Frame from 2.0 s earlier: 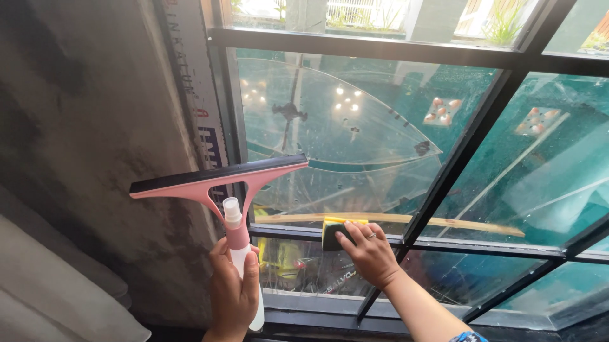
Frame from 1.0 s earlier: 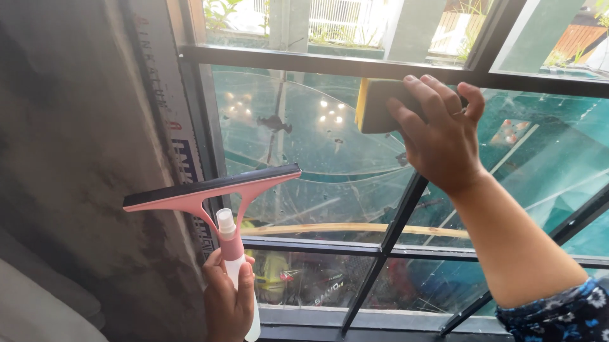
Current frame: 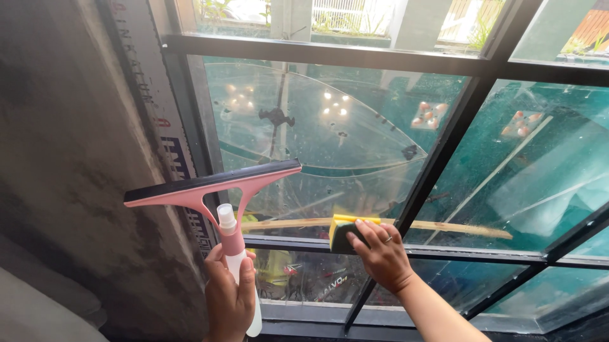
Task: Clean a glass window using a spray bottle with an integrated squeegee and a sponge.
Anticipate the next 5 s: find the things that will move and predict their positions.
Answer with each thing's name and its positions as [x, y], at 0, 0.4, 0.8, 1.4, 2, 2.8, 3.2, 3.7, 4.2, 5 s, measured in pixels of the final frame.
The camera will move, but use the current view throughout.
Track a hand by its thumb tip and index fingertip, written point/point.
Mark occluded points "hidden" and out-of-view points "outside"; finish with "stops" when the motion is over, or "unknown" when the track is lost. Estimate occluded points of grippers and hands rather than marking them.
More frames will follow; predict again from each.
pink squeegee with white spray bottle handle: [226, 219] [225, 217] [229, 214] [229, 217] [244, 219] [229, 237] [225, 241] [196, 253] [161, 265] [147, 266]
yellow and green sponge: [353, 234] [351, 244] [379, 169] [417, 103] [392, 181] [367, 252] [339, 253] [282, 255] [230, 255] [221, 252]
left hand: [248, 261]/[232, 246] [247, 261]/[232, 246] [251, 258]/[234, 244] [252, 260]/[234, 243] [265, 263]/[249, 250] [253, 279]/[235, 265] [247, 284]/[229, 269] [217, 295]/[200, 279] [182, 306]/[166, 290] [165, 309]/[149, 292]
right hand: [364, 246]/[350, 233] [364, 259]/[349, 244] [390, 186]/[381, 174] [433, 116]/[424, 107] [399, 196]/[396, 189] [376, 267]/[365, 257] [344, 267]/[336, 258] [285, 272]/[277, 262] [235, 269]/[226, 259] [232, 265]/[218, 249]

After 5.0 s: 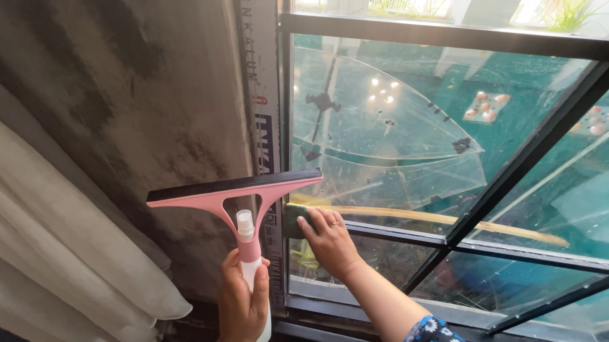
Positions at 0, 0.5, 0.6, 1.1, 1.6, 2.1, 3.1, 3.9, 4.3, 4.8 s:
pink squeegee with white spray bottle handle: [245, 224] [252, 224] [258, 224] [305, 218] [355, 211] [394, 187] [454, 166] [450, 175] [451, 182] [452, 188]
yellow and green sponge: [304, 221] [311, 224] [319, 226] [394, 235] [458, 241] outside outside [600, 171] [548, 200] [527, 224]
left hand: [262, 267]/[247, 249] [269, 270]/[253, 251] [275, 271]/[258, 251] [322, 266]/[306, 246] [372, 259]/[353, 240] [410, 235]/[390, 216] [469, 211]/[449, 193] [471, 219]/[449, 204] [470, 225]/[451, 210] [473, 230]/[453, 215]
right hand: [313, 235]/[301, 218] [320, 236]/[310, 217] [327, 237]/[319, 218] [403, 249]/[393, 227] [470, 253]/[460, 233] outside outside [590, 184]/[587, 163] [548, 211]/[539, 194] [531, 236]/[515, 214]

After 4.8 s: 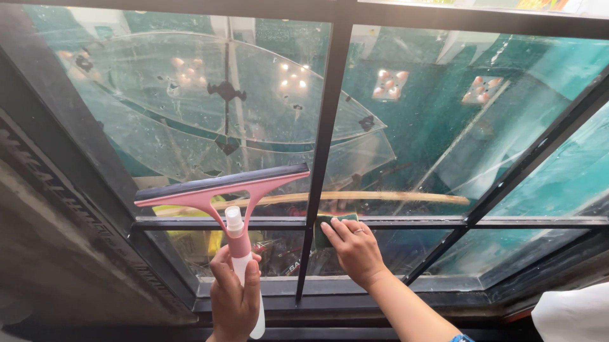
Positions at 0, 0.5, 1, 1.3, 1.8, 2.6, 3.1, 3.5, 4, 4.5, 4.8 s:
pink squeegee with white spray bottle handle: [234, 220] [238, 219] [247, 218] [258, 217] [260, 205] [256, 204] [258, 208] [261, 215] [259, 222] [266, 219] [263, 214]
yellow and green sponge: [336, 231] [369, 231] [431, 232] [439, 234] [436, 125] [423, 82] [391, 165] [369, 214] [371, 238] [433, 237] [437, 214]
left hand: [253, 262]/[238, 248] [256, 262]/[241, 248] [263, 260]/[247, 246] [272, 260]/[256, 244] [274, 251]/[258, 235] [273, 249]/[256, 233] [275, 253]/[259, 237] [278, 259]/[261, 244] [277, 266]/[261, 251] [283, 265]/[267, 248] [279, 260]/[263, 242]
right hand: [341, 242]/[325, 223] [377, 243]/[360, 225] [436, 243]/[420, 225] [446, 245]/[433, 226] [437, 146]/[434, 116] [412, 103]/[406, 70] [386, 176]/[379, 155] [368, 225]/[359, 206] [374, 250]/[362, 231] [434, 249]/[420, 230] [442, 231]/[439, 204]

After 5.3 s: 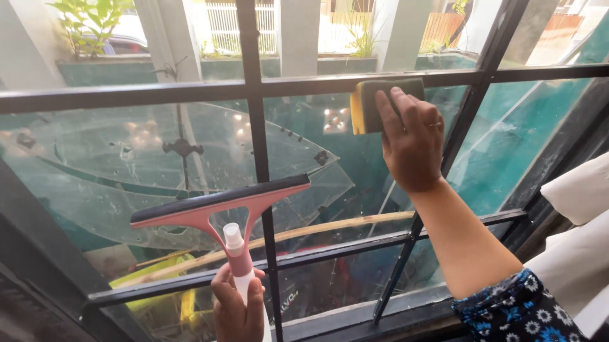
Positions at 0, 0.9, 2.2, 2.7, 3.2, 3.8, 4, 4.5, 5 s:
pink squeegee with white spray bottle handle: [233, 237] [246, 234] [244, 238] [242, 238] [241, 231] [249, 229] [252, 231] [250, 235] [253, 240]
yellow and green sponge: [386, 105] [361, 182] [358, 253] [372, 226] [366, 103] [409, 109] [398, 138] [384, 205] [376, 245]
left hand: [256, 281]/[237, 265] [266, 276]/[250, 262] [269, 279]/[250, 267] [267, 280]/[247, 267] [265, 273]/[246, 260] [272, 273]/[253, 259] [273, 273]/[255, 259] [272, 277]/[254, 262] [274, 281]/[256, 269]
right hand: [388, 127]/[380, 96] [362, 194]/[354, 172] [363, 262]/[349, 245] [382, 237]/[371, 214] [369, 117]/[358, 91] [402, 132]/[401, 95] [392, 157]/[390, 126] [385, 217]/[377, 196] [378, 254]/[368, 235]

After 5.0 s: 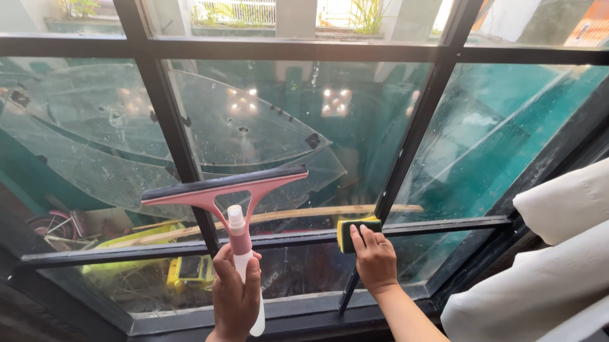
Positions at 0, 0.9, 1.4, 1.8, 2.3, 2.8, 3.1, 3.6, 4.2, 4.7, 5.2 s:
pink squeegee with white spray bottle handle: [236, 219] [212, 209] [209, 215] [215, 218] [217, 216] [211, 219] [200, 223] [176, 229] [170, 226] [184, 224] [186, 227]
yellow and green sponge: [359, 235] [370, 109] [354, 190] [351, 233] [428, 147] [426, 105] [398, 99] [306, 105] [287, 156] [439, 119] [459, 115]
left hand: [254, 260]/[237, 248] [236, 252]/[218, 240] [234, 257]/[216, 243] [237, 259]/[220, 247] [239, 259]/[223, 246] [236, 262]/[216, 247] [227, 266]/[209, 255] [207, 270]/[187, 259] [205, 267]/[184, 256] [216, 266]/[197, 254] [216, 268]/[199, 257]
right hand: [361, 244]/[353, 224] [364, 130]/[362, 95] [350, 204]/[347, 180] [353, 245]/[344, 223] [417, 163]/[441, 144] [403, 111]/[448, 93] [370, 100]/[415, 83] [275, 112]/[315, 88] [284, 173]/[293, 134] [448, 123]/[462, 109] [465, 108]/[483, 104]

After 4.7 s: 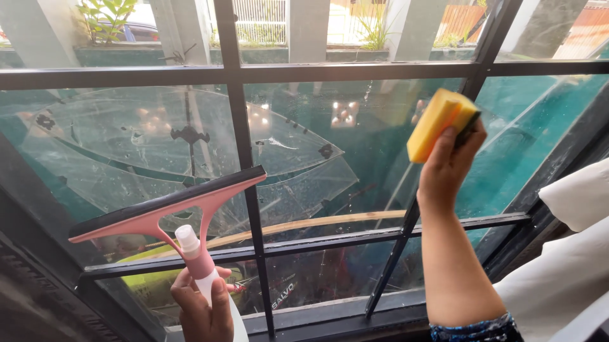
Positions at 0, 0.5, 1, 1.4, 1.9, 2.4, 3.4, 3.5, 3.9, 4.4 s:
pink squeegee with white spray bottle handle: [187, 239] [190, 242] [177, 246] [151, 257] [145, 259] [147, 262] [157, 256] [161, 255] stops
yellow and green sponge: [442, 126] [464, 121] [353, 119] [255, 132] [275, 210] [284, 256] [286, 159] [288, 179] [292, 232] [307, 231]
left hand: [219, 281]/[201, 269] [220, 283]/[203, 272] [210, 289]/[191, 276] [186, 298]/[168, 286] [181, 299]/[159, 286] [183, 303]/[162, 291] [191, 300]/[170, 288] [192, 299]/[171, 287] [194, 300]/[174, 287] [195, 300]/[177, 289]
right hand: [452, 130]/[466, 116] [469, 114]/[488, 109] [346, 117]/[371, 100] [258, 152]/[259, 118] [276, 222]/[259, 206] [287, 267]/[271, 254] [285, 166]/[271, 153] [285, 189]/[271, 175] [292, 246]/[279, 231] [317, 237]/[298, 226]

